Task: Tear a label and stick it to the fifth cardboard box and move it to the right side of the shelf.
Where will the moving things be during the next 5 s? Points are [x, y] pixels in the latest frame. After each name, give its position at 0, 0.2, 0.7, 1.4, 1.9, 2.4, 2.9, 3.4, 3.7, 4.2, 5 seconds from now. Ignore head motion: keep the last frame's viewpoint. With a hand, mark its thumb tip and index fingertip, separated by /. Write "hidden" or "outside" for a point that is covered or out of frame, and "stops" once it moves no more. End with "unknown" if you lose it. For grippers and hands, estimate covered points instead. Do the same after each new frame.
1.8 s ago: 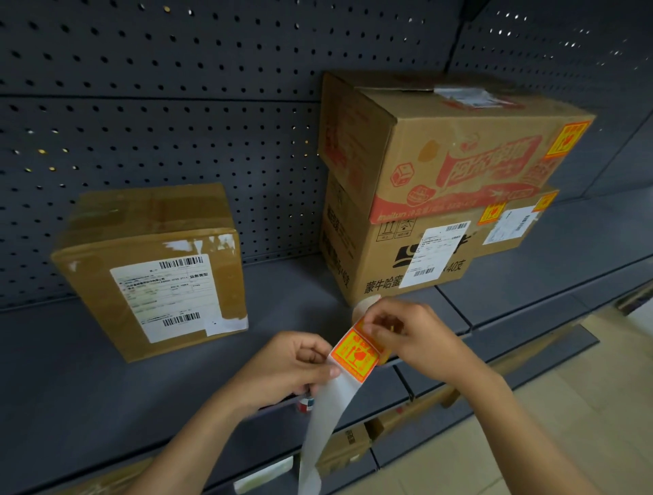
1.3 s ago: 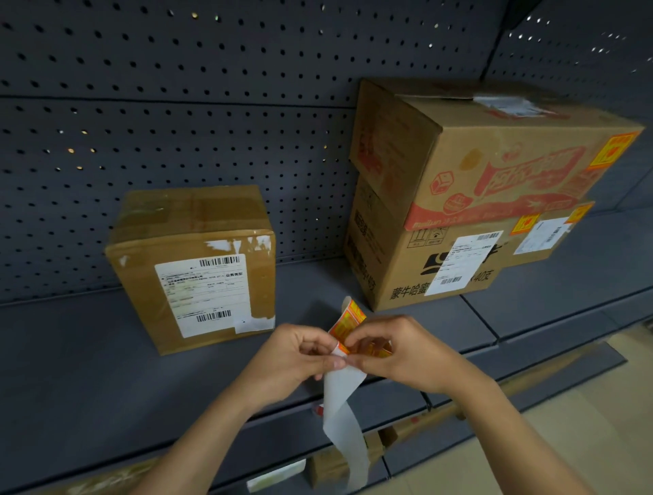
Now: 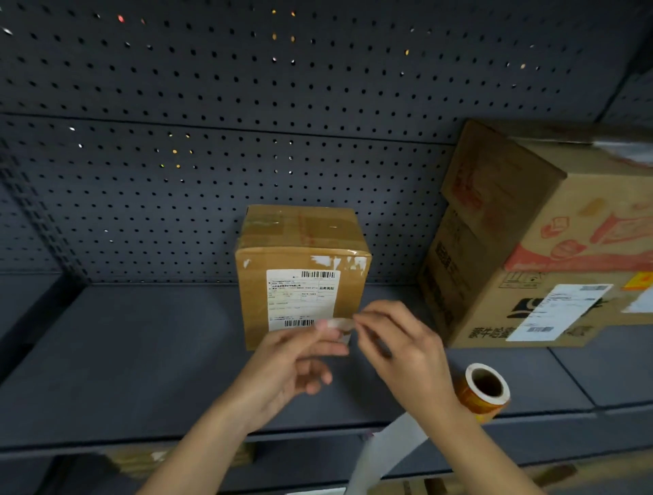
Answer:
yellow and red fragile label: [340, 326] [339, 327] [349, 322] [350, 296] [351, 273] stops
left hand: [327, 325]/[341, 339] [329, 317]/[337, 323] [336, 315]/[346, 324] [314, 284]/[307, 271] [329, 272]/[318, 244] [341, 265]/[318, 246] [339, 264]/[315, 247] [343, 263]/[316, 248] [337, 258]/[316, 249] [336, 255]/[319, 250] [340, 280]/[318, 247]
right hand: [361, 322]/[359, 315] [351, 338]/[348, 329] [366, 319]/[363, 309] [364, 296]/[361, 300] [363, 271]/[358, 278] [362, 270]/[358, 275] [360, 271]/[362, 270] [359, 262]/[359, 248] [362, 266]/[360, 254] [360, 264]/[360, 256] [351, 284]/[359, 254]

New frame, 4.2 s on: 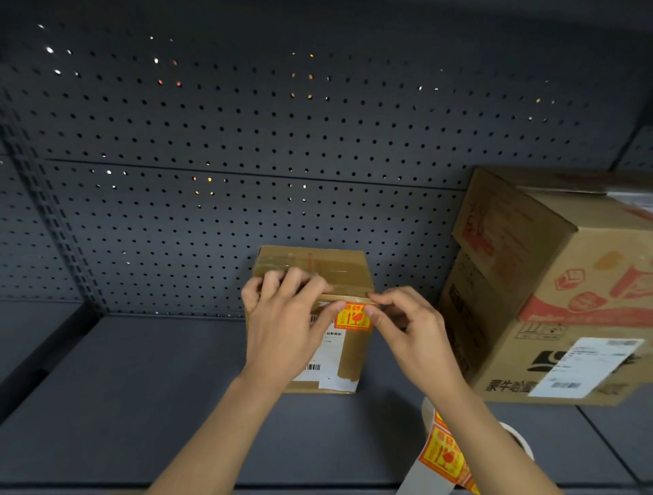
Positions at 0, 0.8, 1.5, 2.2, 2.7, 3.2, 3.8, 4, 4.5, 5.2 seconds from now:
small taped cardboard box: [311, 315] [316, 316] [303, 315] [307, 335] [305, 332] [322, 330] stops
roll of yellow fragile labels: [514, 446] [514, 446] [514, 446] [514, 446] [514, 446] [514, 446] [514, 446] [487, 473] [504, 463] [511, 471]
yellow and red fragile label: [353, 316] [356, 315] [337, 329] hidden hidden hidden hidden hidden hidden hidden
yellow and red fragile label: [443, 453] [443, 453] [443, 453] [443, 453] [443, 453] [443, 453] [443, 453] [447, 464] [439, 461] [390, 422]
left hand: [344, 300]/[327, 292] [347, 324]/[326, 289] [356, 337]/[319, 282] [263, 294]/[252, 270] [319, 355]/[257, 316] [297, 318]/[275, 289] [331, 404]/[329, 400] [402, 461]/[400, 440] [430, 471]/[438, 479] [351, 451]/[362, 447]
right hand: [368, 308]/[369, 300] [358, 329]/[367, 299] [376, 272]/[380, 254] [366, 324]/[359, 338] [371, 279]/[356, 277] [385, 328]/[378, 322] [433, 369]/[425, 361] [448, 429]/[441, 421] [439, 479]/[430, 453] [410, 396]/[403, 404]

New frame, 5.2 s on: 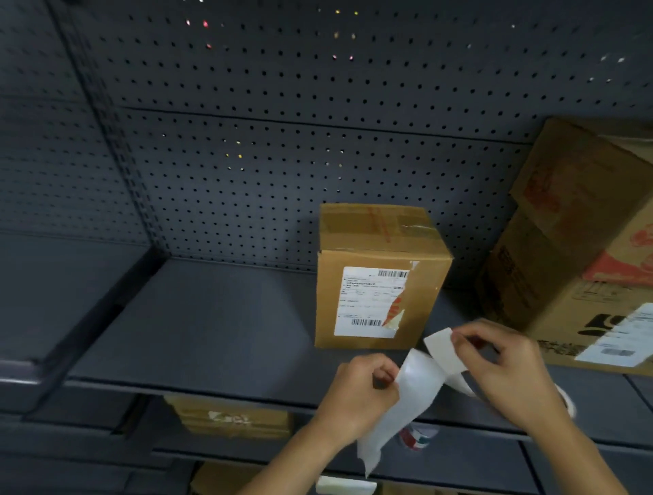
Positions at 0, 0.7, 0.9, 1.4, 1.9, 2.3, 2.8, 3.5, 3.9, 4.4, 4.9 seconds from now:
small taped cardboard box: [379, 276] [379, 276] [379, 276] [379, 276] [379, 276] [381, 280] [380, 281] [378, 281] [380, 281] [380, 280] [409, 254]
roll of yellow fragile labels: [558, 406] [539, 403] stops
yellow and red fragile label: [446, 350] [334, 352] [355, 353] [400, 341] [450, 304] [455, 306] [460, 304] [466, 300] [480, 307] [506, 301] [506, 301]
left hand: [395, 385]/[405, 382] [341, 318]/[351, 320] [341, 320]/[348, 319] [364, 307]/[371, 299] [378, 280]/[369, 234] [410, 282]/[386, 245] [414, 275]/[385, 250] [409, 290]/[383, 250] [405, 288]/[386, 239] [355, 270]/[339, 253] [363, 267]/[351, 238]
right hand: [455, 342]/[448, 347] [358, 343]/[354, 336] [359, 346]/[359, 331] [402, 315]/[395, 308] [441, 281]/[437, 285] [439, 278]/[436, 280] [436, 278]/[439, 269] [431, 288]/[435, 254] [427, 290]/[437, 248] [445, 262]/[416, 258] [503, 275]/[463, 250]

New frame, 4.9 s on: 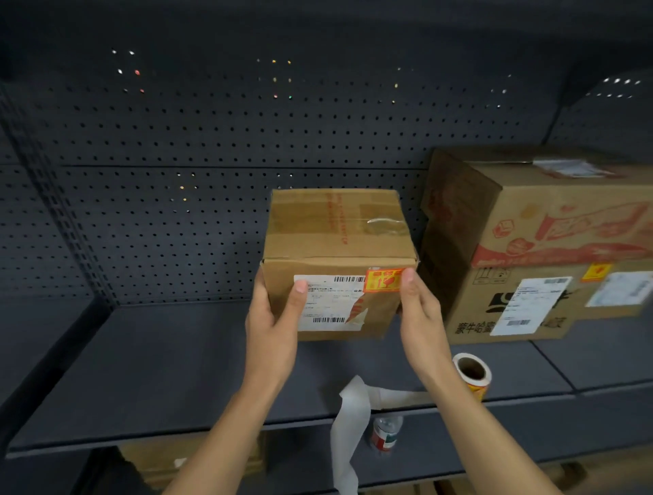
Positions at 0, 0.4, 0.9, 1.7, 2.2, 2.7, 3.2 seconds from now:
small taped cardboard box: [337, 265] [392, 282] outside outside outside outside outside
left hand: [302, 281]/[291, 260] [355, 312]/[338, 276] outside/[597, 363] outside outside outside outside/[650, 282]
right hand: [407, 272]/[380, 258] [480, 307]/[451, 294] outside outside outside outside outside

